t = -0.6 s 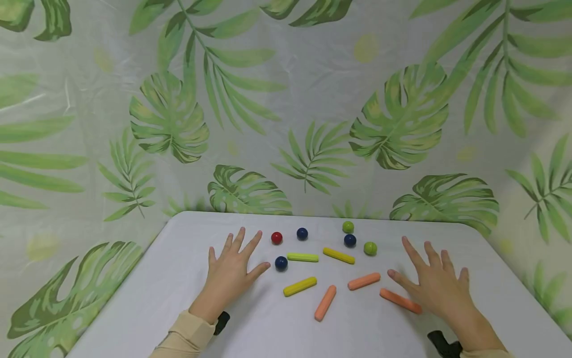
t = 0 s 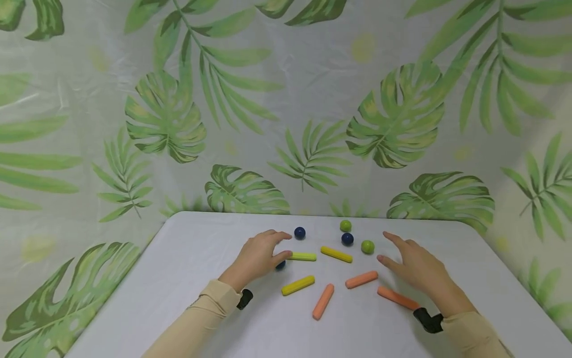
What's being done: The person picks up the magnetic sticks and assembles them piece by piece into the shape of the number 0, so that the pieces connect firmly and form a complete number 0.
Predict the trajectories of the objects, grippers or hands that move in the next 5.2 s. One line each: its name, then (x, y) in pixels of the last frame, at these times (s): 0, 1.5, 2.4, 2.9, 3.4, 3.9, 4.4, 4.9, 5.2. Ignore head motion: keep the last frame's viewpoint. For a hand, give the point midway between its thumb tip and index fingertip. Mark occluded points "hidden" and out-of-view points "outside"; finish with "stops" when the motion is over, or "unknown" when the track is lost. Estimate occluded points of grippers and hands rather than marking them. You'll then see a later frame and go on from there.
green magnetic ball: (367, 247) (367, 247) (367, 247) (368, 250) (364, 254) (356, 255) stops
left hand: (295, 245) (330, 246) (332, 249) (331, 251) (326, 250) (325, 250) (326, 251) (325, 250) (320, 248)
right hand: (383, 244) (373, 247) (368, 246) (369, 248) (366, 253) (358, 254) stops

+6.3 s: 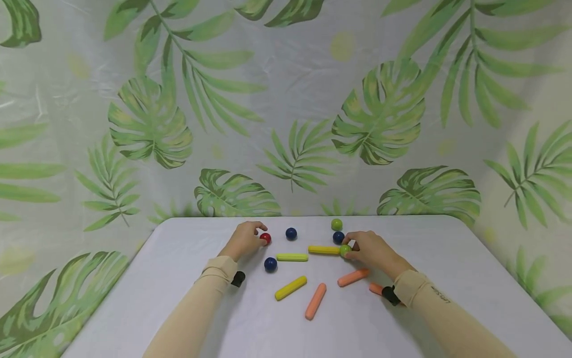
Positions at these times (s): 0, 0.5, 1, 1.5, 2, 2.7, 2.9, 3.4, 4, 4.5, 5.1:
red magnetic ball: (265, 239) (265, 238) (278, 239) (291, 242) (301, 246) stops
left hand: (272, 236) (275, 239) (286, 239) (299, 243) (309, 246) (310, 246) (306, 246) (294, 257) (293, 260) stops
right hand: (347, 251) (347, 251) (347, 251) (347, 251) (347, 251) (347, 251) (348, 251) (346, 247) (324, 242) (310, 241) (305, 243)

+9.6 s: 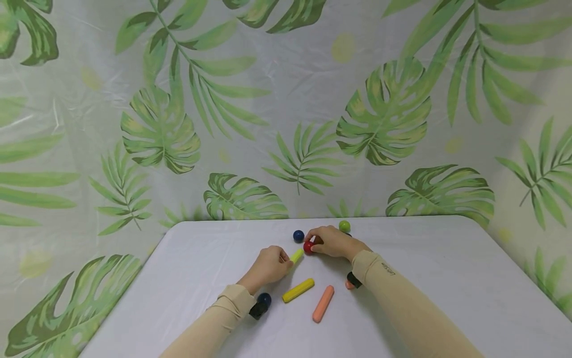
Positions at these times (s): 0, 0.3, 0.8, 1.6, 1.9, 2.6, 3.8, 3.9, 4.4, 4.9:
dark blue magnetic ball: (264, 299) (266, 299) (270, 299) (273, 299) (277, 302) (277, 302) hidden hidden (279, 310) (280, 315)
yellow magnetic stick: (299, 290) (299, 290) (299, 290) (299, 290) (299, 290) (300, 289) (305, 300) (305, 301) (302, 303) (304, 309)
salmon orange magnetic stick: (323, 303) (323, 303) (323, 303) (323, 303) (323, 303) (323, 303) (323, 303) (323, 303) (323, 303) (323, 319)
left hand: (294, 263) (298, 265) (300, 267) (304, 267) (304, 274) (300, 294) (304, 305) (304, 305) (295, 309) (293, 319)
right hand: (312, 245) (312, 245) (309, 244) (308, 244) (307, 244) (307, 244) (310, 265) (309, 275) (306, 301) (310, 309)

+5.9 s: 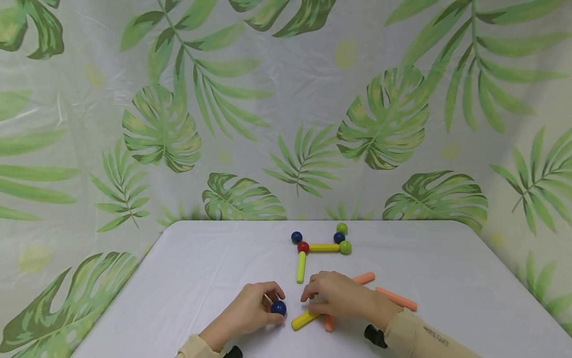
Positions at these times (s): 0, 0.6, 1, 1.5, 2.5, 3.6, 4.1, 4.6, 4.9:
dark blue magnetic ball: (278, 309) (280, 299) (282, 295) (285, 293) (295, 286) stops
left hand: (289, 309) (287, 299) (290, 295) (292, 293) (298, 286) (302, 283) stops
right hand: (309, 306) (309, 271) (307, 266) (304, 269) (305, 266) (304, 265) (318, 272) (329, 307) (334, 311)

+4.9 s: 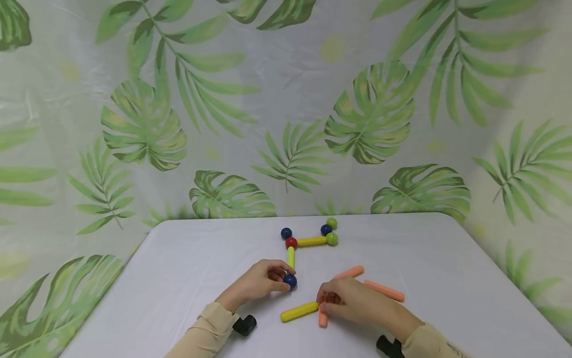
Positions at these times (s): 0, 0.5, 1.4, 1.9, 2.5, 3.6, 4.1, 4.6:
salmon orange magnetic stick: (324, 310) (339, 315) (355, 314) hidden hidden (346, 299) stops
right hand: (324, 306) (336, 310) (344, 306) (308, 313) (303, 313) (302, 311) (294, 312) (293, 310)

